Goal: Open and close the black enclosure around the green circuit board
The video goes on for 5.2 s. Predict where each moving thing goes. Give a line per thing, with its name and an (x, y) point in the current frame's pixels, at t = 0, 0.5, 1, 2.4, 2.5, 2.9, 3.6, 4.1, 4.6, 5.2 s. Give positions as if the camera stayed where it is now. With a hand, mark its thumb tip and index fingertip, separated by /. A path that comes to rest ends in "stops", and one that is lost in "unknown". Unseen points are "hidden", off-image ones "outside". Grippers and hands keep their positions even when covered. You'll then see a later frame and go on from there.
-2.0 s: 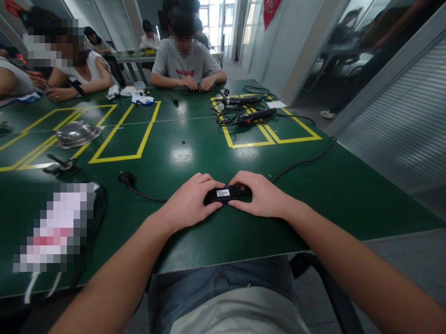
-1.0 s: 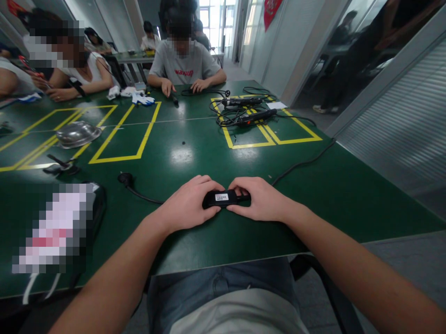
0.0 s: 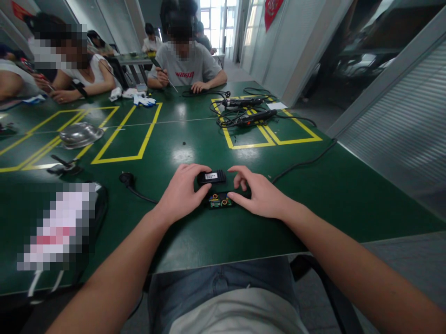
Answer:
black enclosure cover with white label: (212, 176) (208, 180) (208, 179) (217, 186) (221, 194) stops
left hand: (207, 185)/(211, 175) (210, 188)/(208, 185) (214, 203)/(209, 200) (212, 195)/(218, 183) (215, 203)/(222, 190) (215, 207)/(222, 194) stops
right hand: (228, 195)/(226, 176) (234, 200)/(235, 197) (232, 199)/(234, 199) (232, 197)/(227, 179) (230, 201)/(226, 184) (229, 206)/(229, 195) stops

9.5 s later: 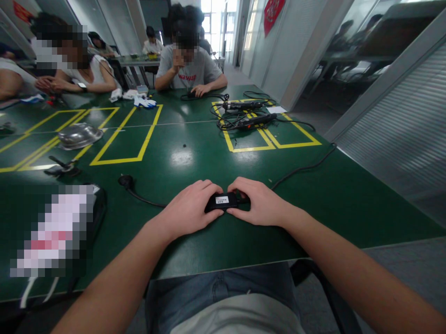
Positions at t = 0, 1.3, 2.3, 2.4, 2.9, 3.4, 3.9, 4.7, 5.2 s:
black enclosure cover with white label: (223, 199) (223, 199) (206, 182) (206, 182) (206, 182) (207, 183) (221, 198) stops
left hand: (219, 211)/(221, 200) (218, 211)/(220, 199) (213, 205)/(209, 202) (210, 207)/(208, 206) (205, 200)/(204, 207) (206, 188)/(209, 182) (217, 209)/(221, 197) (216, 213)/(221, 200) (217, 213)/(221, 200)
right hand: (229, 210)/(228, 199) (229, 209)/(228, 198) (236, 204)/(238, 202) (236, 203)/(237, 202) (236, 199)/(239, 203) (236, 199)/(241, 202) (228, 207)/(224, 188) (228, 210)/(227, 200) (229, 210)/(227, 199)

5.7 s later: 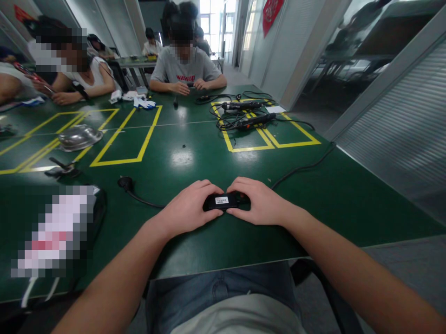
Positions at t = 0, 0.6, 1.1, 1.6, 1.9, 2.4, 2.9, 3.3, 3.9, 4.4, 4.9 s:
black enclosure cover with white label: (222, 200) (222, 201) (214, 186) (211, 184) (211, 184) (211, 184) (211, 184) (211, 184) (217, 187) (225, 200) (222, 202)
left hand: (217, 212)/(222, 200) (220, 212)/(223, 201) (212, 193)/(214, 181) (210, 204)/(205, 203) (206, 213)/(206, 210) (204, 206)/(203, 211) (205, 209)/(201, 213) (203, 208)/(200, 211) (210, 195)/(215, 185) (218, 210)/(225, 199) (215, 213)/(223, 203)
right hand: (229, 210)/(227, 200) (228, 211)/(226, 196) (237, 205)/(241, 204) (237, 205)/(239, 207) (236, 207)/(238, 208) (242, 202)/(240, 204) (242, 203)/(244, 207) (242, 203)/(243, 206) (247, 203)/(235, 185) (235, 209)/(231, 198) (230, 212)/(228, 202)

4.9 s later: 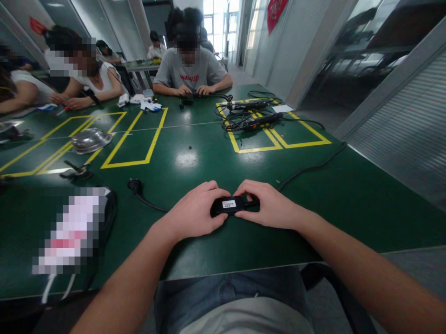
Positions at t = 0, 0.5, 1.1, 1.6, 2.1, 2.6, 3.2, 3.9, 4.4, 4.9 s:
black enclosure cover with white label: (229, 204) (229, 206) (230, 205) (216, 186) (216, 188) (216, 188) (216, 188) (223, 190) (232, 206) (232, 206)
left hand: (222, 215)/(230, 204) (222, 216)/(230, 205) (222, 216)/(230, 206) (210, 193)/(214, 179) (218, 214)/(214, 210) (213, 209)/(215, 212) (209, 209)/(210, 215) (217, 200)/(221, 188) (225, 216)/(231, 204) (223, 218)/(228, 206)
right hand: (237, 213)/(235, 203) (237, 215)/(235, 205) (237, 215)/(236, 205) (243, 207)/(246, 202) (243, 207)/(245, 208) (245, 204)/(248, 208) (246, 203)/(252, 207) (251, 210)/(238, 186) (240, 215)/(236, 206) (240, 216)/(238, 207)

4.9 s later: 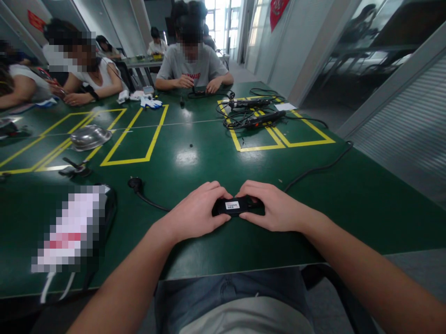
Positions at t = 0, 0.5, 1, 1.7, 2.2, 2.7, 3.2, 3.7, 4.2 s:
black enclosure cover with white label: (233, 205) (232, 205) (233, 201) (218, 187) (218, 187) (218, 187) (221, 186) (233, 206) (233, 207)
left hand: (224, 217)/(229, 205) (224, 216)/(229, 205) (226, 213)/(231, 201) (219, 205)/(215, 205) (213, 209)/(215, 213) (213, 211)/(211, 215) (217, 194)/(221, 181) (228, 217)/(234, 204) (227, 218)/(232, 206)
right hand: (241, 215)/(238, 206) (240, 215)/(238, 207) (240, 215)/(233, 187) (246, 207)/(247, 205) (249, 204)/(253, 209) (248, 205)/(255, 208) (256, 204)/(243, 188) (240, 216)/(239, 203) (239, 216)/(242, 207)

